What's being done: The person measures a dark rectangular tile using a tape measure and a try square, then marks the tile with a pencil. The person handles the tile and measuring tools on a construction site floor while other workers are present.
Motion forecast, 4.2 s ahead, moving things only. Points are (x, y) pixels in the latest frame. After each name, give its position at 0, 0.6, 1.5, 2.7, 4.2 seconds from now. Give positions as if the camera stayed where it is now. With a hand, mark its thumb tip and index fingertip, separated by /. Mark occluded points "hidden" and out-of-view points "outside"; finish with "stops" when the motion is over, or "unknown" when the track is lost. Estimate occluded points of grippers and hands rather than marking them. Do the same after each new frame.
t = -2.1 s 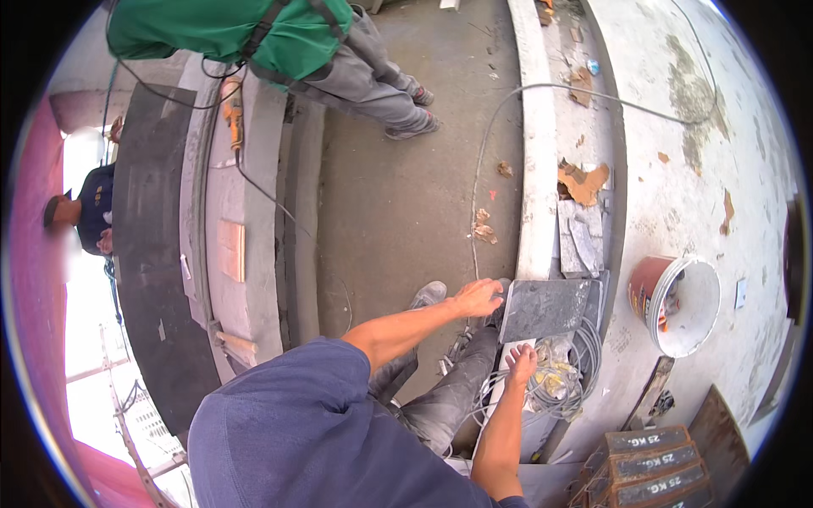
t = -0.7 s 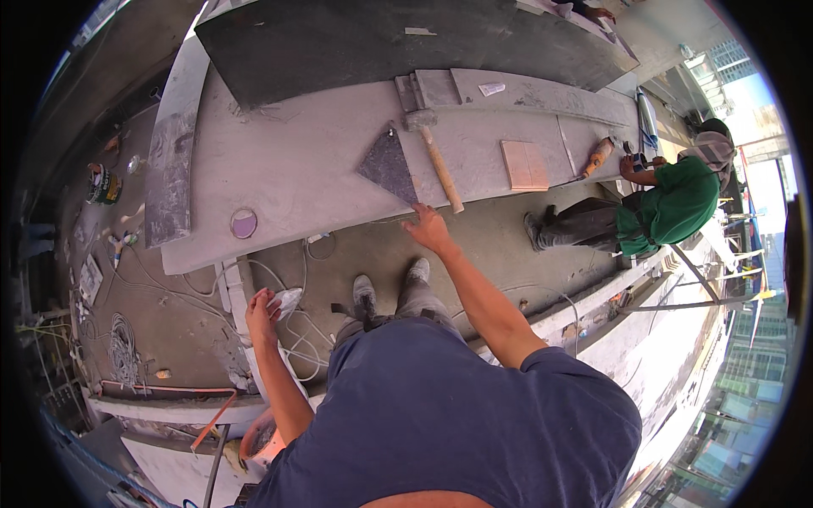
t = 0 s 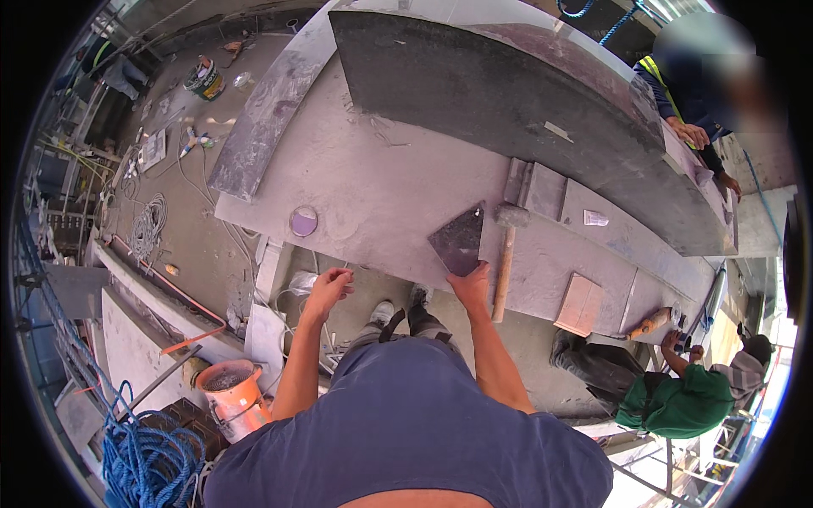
long dark rectangular tile: (271, 108) (271, 108) (271, 108) (276, 103) (308, 154)
dark triangular tile offcut: (460, 240) (373, 198) (348, 141) stops
left hand: (347, 275)/(350, 273) (325, 313)/(328, 311) (248, 286)/(253, 289) (232, 190)/(232, 198) (284, 163)/(288, 163)
right hand: (451, 275)/(480, 259) (392, 234)/(405, 201) (332, 202)/(332, 196) (273, 197)/(280, 201) (356, 313)/(361, 310)

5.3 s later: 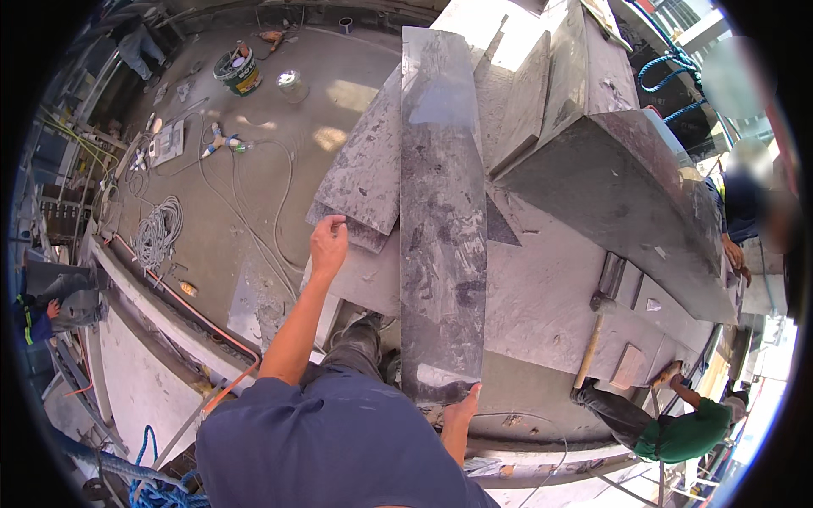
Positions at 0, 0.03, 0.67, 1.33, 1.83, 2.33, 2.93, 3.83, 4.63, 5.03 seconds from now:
long dark rectangular tile: (443, 216) (444, 216) (443, 214) (450, 250) (461, 282) (480, 360) (520, 383) (525, 367) (522, 369) (508, 355)
wooden-handled rubber mallet: (593, 337) (593, 337) (593, 337) (593, 337) (593, 337) (593, 337) (593, 337) (592, 319) (577, 310) (569, 301)
left hand: (351, 227)/(346, 218) (337, 216)/(331, 206) (337, 182)/(320, 179) (410, 198)/(412, 208) (431, 265)/(429, 271) (461, 361)/(463, 359) (463, 372)/(467, 373) (450, 376)/(463, 373) (463, 375)/(481, 374) (464, 374)/(474, 369)
right hand: (482, 383)/(472, 380) (481, 381)/(471, 379) (481, 378)/(471, 371) (475, 376)/(463, 381) (526, 414)/(509, 415) (571, 424)/(557, 428) (606, 389)/(596, 398) (577, 335)/(586, 322) (570, 326)/(571, 314) (566, 314)/(566, 299)

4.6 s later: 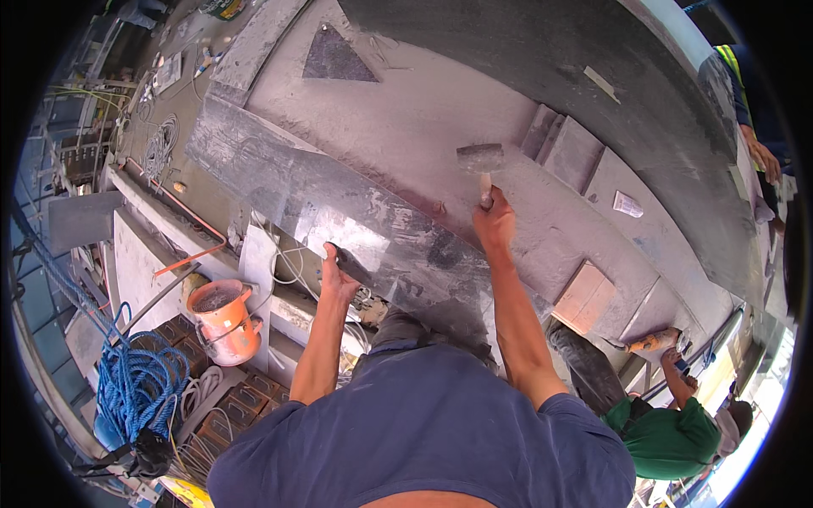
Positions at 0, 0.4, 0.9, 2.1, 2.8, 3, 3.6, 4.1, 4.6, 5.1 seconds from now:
long dark rectangular tile: (349, 226) (343, 208) (363, 219) (439, 235) (421, 219) (434, 232) (434, 216) (452, 226) (486, 243) (486, 243)
wooden-handled rubber mallet: (484, 180) (474, 166) (463, 99) (481, 120) stops
left hand: (325, 240)/(349, 244) (328, 240)/(351, 241) (323, 236)/(341, 243) (393, 240)/(395, 242) (413, 246)/(417, 249) (331, 210)/(346, 210) (329, 201)/(346, 201) (384, 266)/(386, 271) (421, 267)/(408, 268) (465, 234)/(474, 230)
right hand: (482, 206)/(487, 191) (477, 189)/(481, 170) (464, 119)/(463, 93) (559, 311)/(573, 313) (579, 311)/(582, 323) (578, 309)/(584, 319) (572, 312)/(582, 317) (507, 303)/(509, 299) (593, 310)/(592, 301) (591, 348)/(593, 343)

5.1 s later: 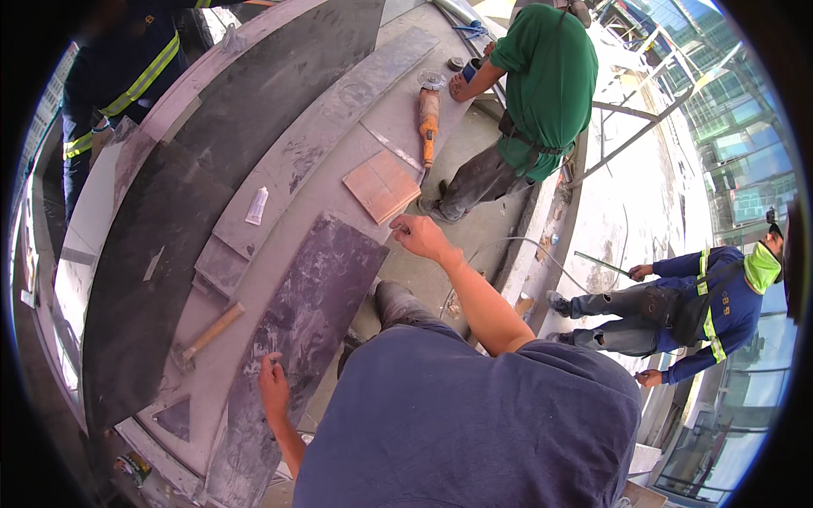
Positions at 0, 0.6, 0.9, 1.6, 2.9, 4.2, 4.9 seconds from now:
orange and black tape measure: (455, 63) (455, 63) (455, 63) hidden (398, 308) (386, 423) (366, 417)
left hand: (278, 367)/(277, 358) (330, 328)/(327, 324) (358, 323)/(357, 322) (347, 292)/(344, 293) (408, 306)/(388, 288) (394, 420)/(386, 417) (368, 410)/(363, 412)
right hand: (397, 233)/(396, 227) (430, 50)/(434, 52) (437, 61)/(446, 62) (441, 57)/(446, 59) (394, 290)/(391, 289) (506, 175)/(509, 177) (423, 253)/(421, 235)

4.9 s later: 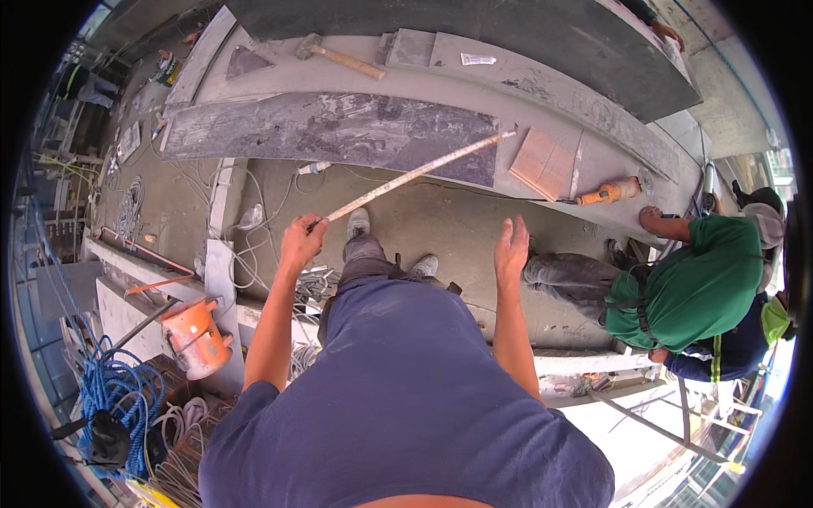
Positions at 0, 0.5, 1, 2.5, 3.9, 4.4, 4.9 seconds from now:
orange and black tape measure: (313, 229) (221, 228) (229, 197) (440, 286) (435, 291) (443, 290) (415, 227)
left hand: (324, 222)/(319, 220) (228, 199)/(232, 206) (242, 171)/(243, 182) (448, 151)/(450, 150) (483, 122)/(485, 117) (487, 122)/(493, 110) (438, 165)/(447, 177)
right hand: (507, 223)/(520, 217) (380, 120)/(400, 104) (497, 133)/(517, 132) (464, 246)/(457, 246) (465, 248)/(463, 252) (464, 247)/(461, 251) (443, 177)/(439, 179)

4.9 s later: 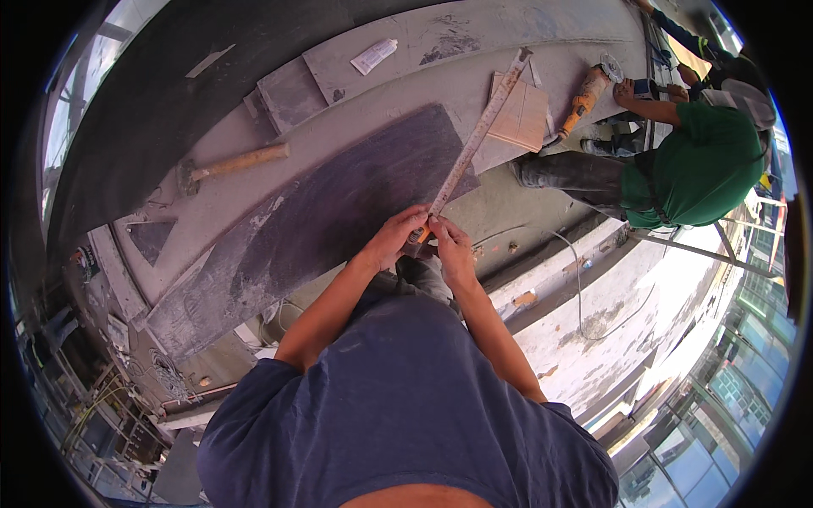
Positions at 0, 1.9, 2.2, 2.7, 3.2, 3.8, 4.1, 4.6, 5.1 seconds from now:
orange and black tape measure: (419, 236) (309, 247) (318, 192) (312, 183) (319, 178) (319, 177) (319, 183) (328, 189) (327, 190)
metal try square: (541, 99) (591, 49) (481, 125) (467, 106) (463, 100) (464, 108) (453, 108) stops
left hand: (424, 215)/(434, 211) (314, 229)/(307, 236) (329, 180)/(319, 186) (325, 172)/(316, 180) (333, 164)/(311, 171) (333, 165)/(315, 170) (327, 166)/(313, 170) (337, 164)/(318, 171) (339, 163)/(321, 172)
right hand: (434, 219)/(427, 215) (598, 38)/(598, 32) (458, 106)/(460, 103) (443, 109)/(453, 107) (444, 109)/(450, 102) (443, 110)/(450, 108) (438, 112)/(445, 110) stops

